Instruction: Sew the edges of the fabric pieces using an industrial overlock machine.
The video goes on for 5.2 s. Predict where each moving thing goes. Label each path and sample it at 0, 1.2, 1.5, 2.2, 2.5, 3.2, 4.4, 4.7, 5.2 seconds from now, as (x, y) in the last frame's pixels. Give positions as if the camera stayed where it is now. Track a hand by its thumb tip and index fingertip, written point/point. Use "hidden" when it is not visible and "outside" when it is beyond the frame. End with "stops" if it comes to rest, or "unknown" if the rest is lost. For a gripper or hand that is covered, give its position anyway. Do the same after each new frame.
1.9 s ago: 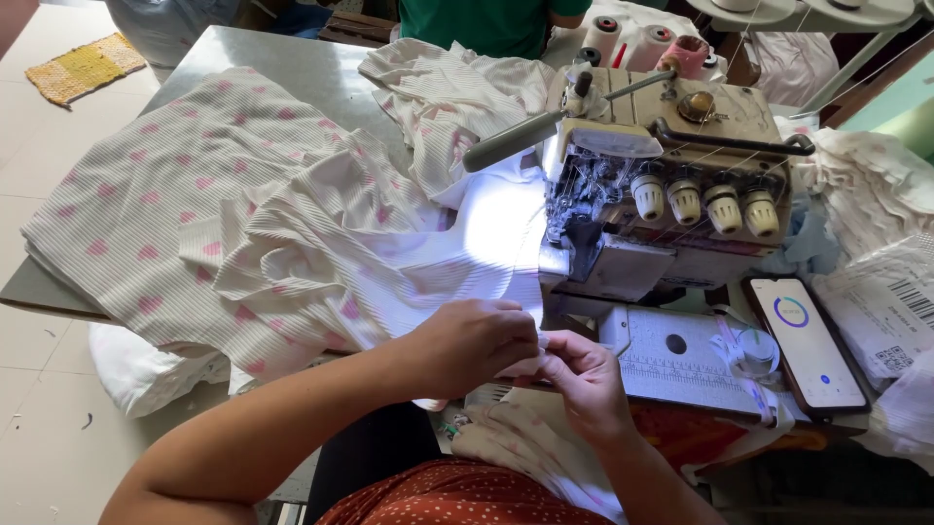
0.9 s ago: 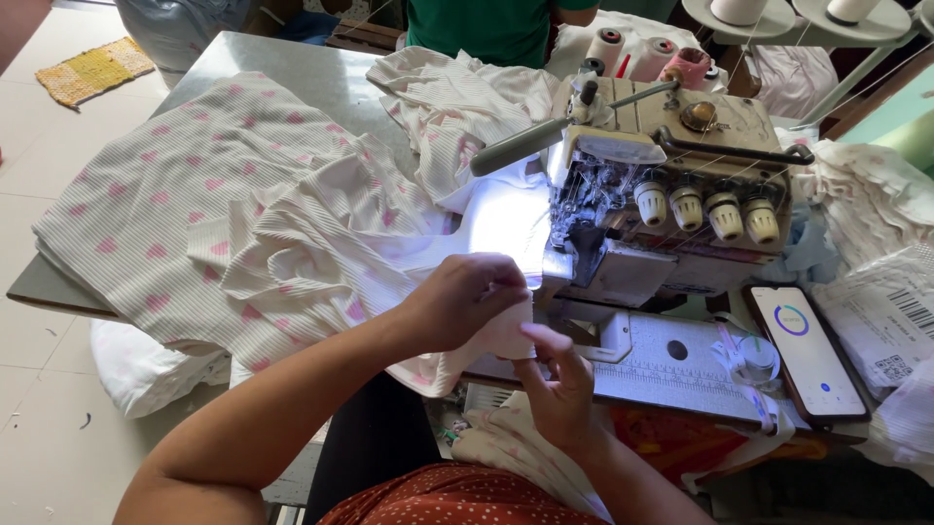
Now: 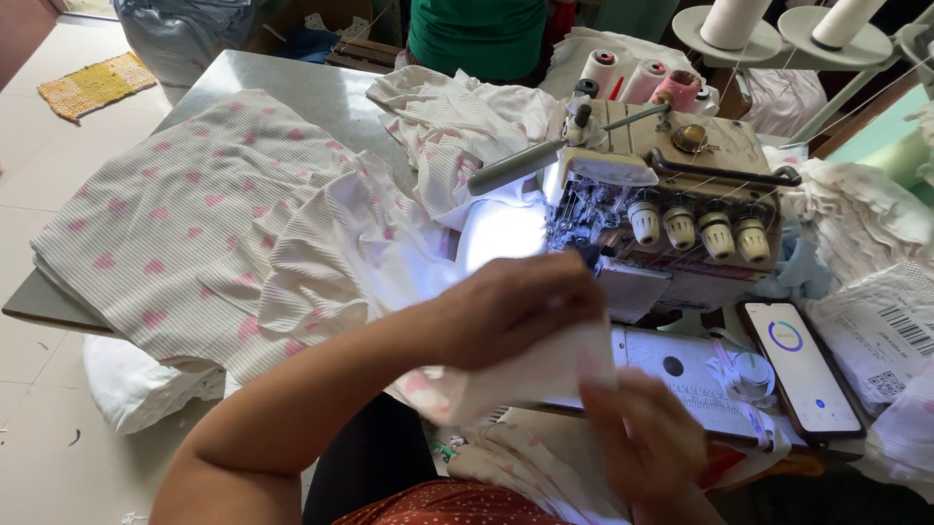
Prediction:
white ribbed heart-print garment: (391, 284) (383, 266) (380, 259) (395, 237) (453, 142) (462, 172) stops
white ribbed heart-print fabric panel: (175, 219) (175, 219) (175, 219) (175, 219) (175, 219) (226, 250) (362, 294) (399, 295) (399, 295)
white ribbed heart-print fabric panel: hidden hidden hidden hidden hidden hidden (502, 468) (541, 471) (557, 477)
left hand: (585, 308)/(597, 310) (551, 297)/(539, 275) (543, 253)/(529, 233) (365, 217)/(368, 217) (458, 88)/(470, 44) (312, 177)/(342, 182) (527, 320)/(534, 285) (526, 445)/(531, 453) (534, 438)/(544, 424)
right hand: (590, 396)/(594, 387) (549, 320)/(551, 297) (547, 317)/(560, 284) (557, 328)/(553, 307) (560, 334)/(554, 315) (553, 338)/(549, 314) (531, 485)/(529, 480) (577, 491)/(575, 478) (598, 474)/(596, 474)

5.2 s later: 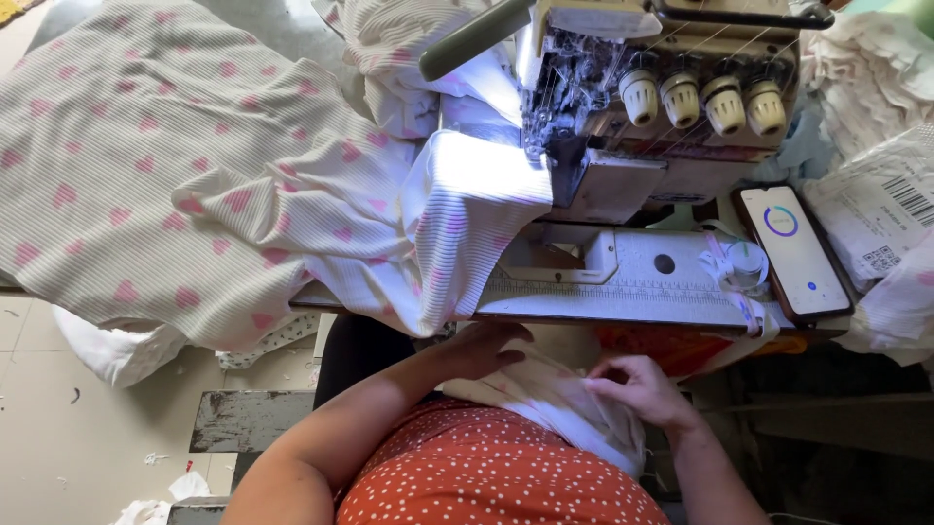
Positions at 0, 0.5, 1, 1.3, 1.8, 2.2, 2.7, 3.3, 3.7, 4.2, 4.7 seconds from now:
white ribbed heart-print fabric panel: (547, 391) (597, 388) (573, 392) (565, 393) (563, 398) (588, 391) (609, 388) (559, 376) (603, 363) (379, 183) (375, 236)
left hand: (522, 356)/(531, 340) (565, 380)/(555, 381) (527, 405)/(515, 410) (528, 375)/(528, 381) (544, 394)/(533, 389) (562, 408)/(553, 398) (613, 400)/(603, 381) (585, 325)/(590, 329) (560, 373)/(538, 364) (57, 20)/outside (221, 206)/(248, 173)
right hand: (588, 385)/(586, 384) (681, 373)/(673, 377) (614, 408)/(624, 410) (595, 363)/(595, 359) (592, 409)/(584, 358) (649, 379)/(646, 375) (644, 383)/(646, 378) (653, 442)/(641, 409) (714, 397)/(691, 336) (727, 185)/(698, 161) (446, 323)/(451, 320)

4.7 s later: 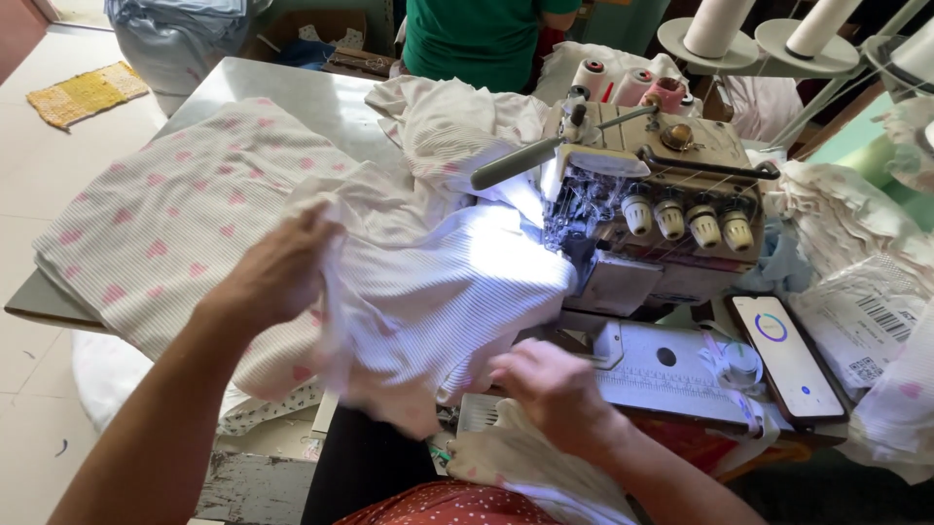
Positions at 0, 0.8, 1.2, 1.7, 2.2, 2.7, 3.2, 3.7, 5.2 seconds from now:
white ribbed heart-print fabric panel: (413, 289) (413, 289) (385, 293) (386, 291) (385, 292) (383, 292) (382, 289) (387, 291) (403, 276)
white ribbed heart-print fabric panel: (430, 299) (432, 297) (422, 300) (423, 299) (421, 300) (420, 299) (420, 295) (411, 293) (439, 291)
left hand: (323, 262)/(345, 240) (579, 312)/(567, 299) (552, 274)/(550, 272) (556, 271)/(550, 272) (553, 278)/(549, 279) (522, 271)/(534, 257) (518, 274)/(529, 281) (534, 342)/(546, 298) unknown
right hand: (493, 370)/(497, 369) (579, 309)/(587, 295) (534, 343)/(528, 326) (541, 323)/(533, 329) (547, 315)/(536, 327) (540, 320)/(535, 340) (536, 337)/(527, 354) (546, 347)/(527, 358) (492, 377)/(503, 379)

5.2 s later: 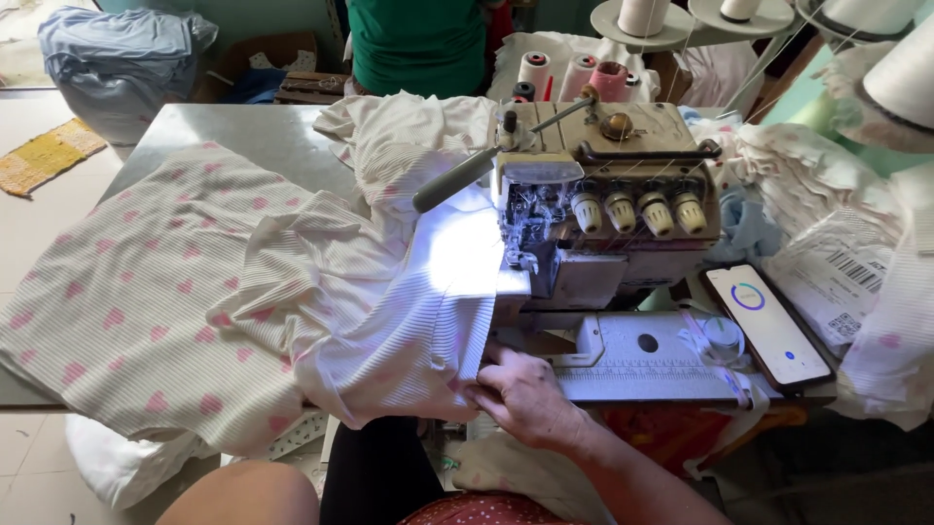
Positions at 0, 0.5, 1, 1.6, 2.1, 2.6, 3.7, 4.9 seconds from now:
white ribbed heart-print fabric panel: (394, 314) (398, 308) (398, 310) (390, 300) (411, 308) (406, 295) (392, 294) (388, 295)
right hand: (460, 392)/(473, 391) (489, 387)/(476, 378) (492, 380)/(482, 361) (513, 365)/(504, 356) (528, 369)/(522, 359) (525, 358)/(519, 351) (503, 369)/(502, 353) (523, 347)/(520, 332)

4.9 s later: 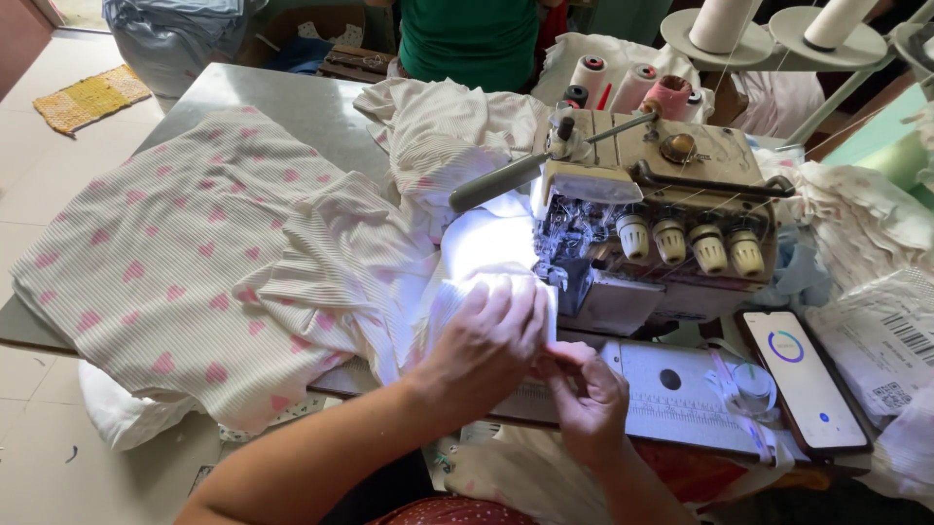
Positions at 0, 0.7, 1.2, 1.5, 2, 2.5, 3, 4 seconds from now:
white ribbed heart-print fabric panel: (394, 284) (384, 279) (385, 278) (386, 277) (391, 265) (451, 151) (441, 164) (441, 164)
white ribbed heart-print fabric panel: (412, 289) (401, 283) (402, 282) (400, 281) (407, 268) (455, 150) (446, 157) (446, 157)
white ribbed heart-print fabric panel: (168, 255) (168, 255) (168, 255) (168, 255) (168, 255) (168, 255) (187, 286) (305, 332)
left hand: (535, 331)/(538, 296) (524, 326)/(535, 299) (531, 310)/(535, 279) (532, 273)/(517, 250) (461, 336)/(439, 254) (448, 105)/(461, 77) (397, 260)/(383, 277) (506, 320)/(515, 297)
right hand: (544, 364)/(543, 348) (541, 350)/(538, 329) (539, 336)/(538, 315) (539, 326)/(546, 297) (546, 340)/(554, 303) (555, 342)/(558, 314) (545, 346)/(548, 318) (479, 424)/(475, 425)

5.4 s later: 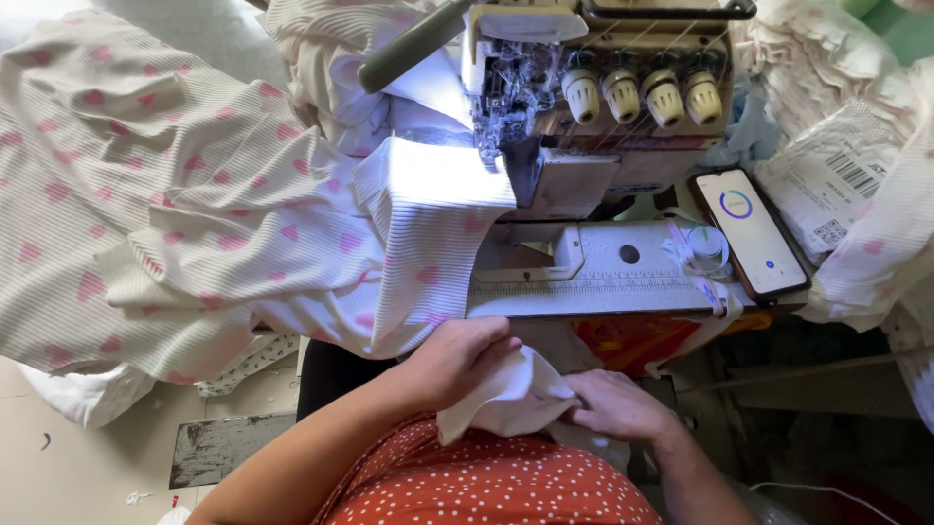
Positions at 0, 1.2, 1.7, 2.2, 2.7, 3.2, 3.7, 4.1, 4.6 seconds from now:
white ribbed heart-print fabric panel: (299, 226) (299, 226) (299, 226) (299, 226) (299, 226) (299, 226) (179, 235) stops
white ribbed heart-print fabric panel: (514, 397) (414, 264) (316, 259) (291, 264) (275, 258) (323, 265) stops
left hand: (519, 348)/(490, 360) (125, 193)/(143, 132) (183, 218)/(171, 152) (402, 230)/(437, 180) (465, 236)/(463, 235) (490, 188)/(503, 181) (487, 171)/(495, 167) (487, 170)/(492, 168) (440, 197)/(456, 175)
right hand: (570, 415)/(569, 408) (700, 258)/(683, 236) (402, 313)/(373, 285) (460, 255)/(435, 242) (491, 242)/(516, 241) (474, 273)/(468, 259) (479, 244)/(468, 261) (485, 237)/(474, 257) (484, 269)/(473, 279)

